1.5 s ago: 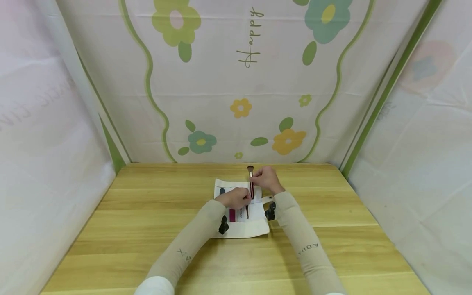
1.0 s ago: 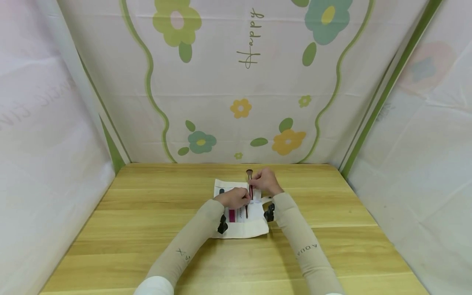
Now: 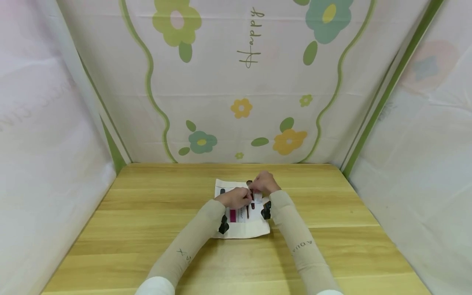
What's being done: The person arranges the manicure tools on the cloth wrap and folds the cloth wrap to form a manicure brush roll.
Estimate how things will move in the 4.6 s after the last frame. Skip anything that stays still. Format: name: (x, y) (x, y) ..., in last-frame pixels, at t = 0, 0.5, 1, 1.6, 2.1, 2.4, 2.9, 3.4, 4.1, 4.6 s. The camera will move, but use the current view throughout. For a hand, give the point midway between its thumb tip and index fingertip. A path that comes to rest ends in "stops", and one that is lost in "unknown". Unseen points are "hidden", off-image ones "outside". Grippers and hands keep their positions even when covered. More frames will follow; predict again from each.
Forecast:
red-handled dusting brush: (251, 195) (252, 197) (252, 204) (253, 205) (253, 205) (253, 205) (253, 205) (250, 194) (245, 190) (238, 193)
left hand: (250, 203) (250, 203) (251, 203) (240, 196) (208, 183) (215, 183) (218, 181) (206, 183) (198, 210) (203, 235)
right hand: (252, 191) (253, 190) (253, 197) (262, 199) (271, 225) (267, 231) (266, 224) (272, 207) (275, 189) (266, 180)

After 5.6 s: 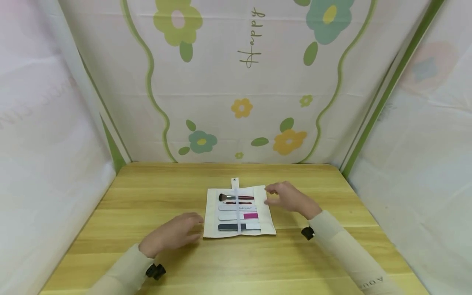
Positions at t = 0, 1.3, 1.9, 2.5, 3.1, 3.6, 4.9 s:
white cloth tool wrap: (238, 211) (237, 205) (238, 205) (237, 205) (238, 204) (237, 202) (237, 196)
left hand: (200, 232) (206, 226) (206, 217) (223, 220) (221, 219) (215, 216) (209, 194)
right hand: (265, 198) (266, 218) (267, 211) (267, 211) (266, 217) (265, 210) (264, 193)

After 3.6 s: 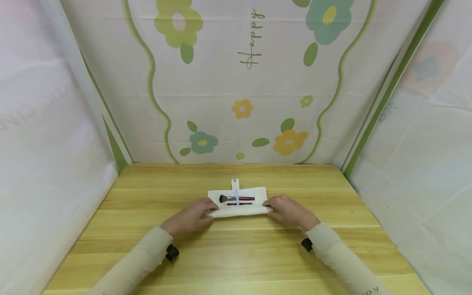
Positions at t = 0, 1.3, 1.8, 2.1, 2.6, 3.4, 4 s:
left hand: (215, 217) (209, 195) (227, 195) stops
right hand: (265, 212) (265, 194) (265, 193) (256, 186) (235, 183) (237, 185) (236, 192)

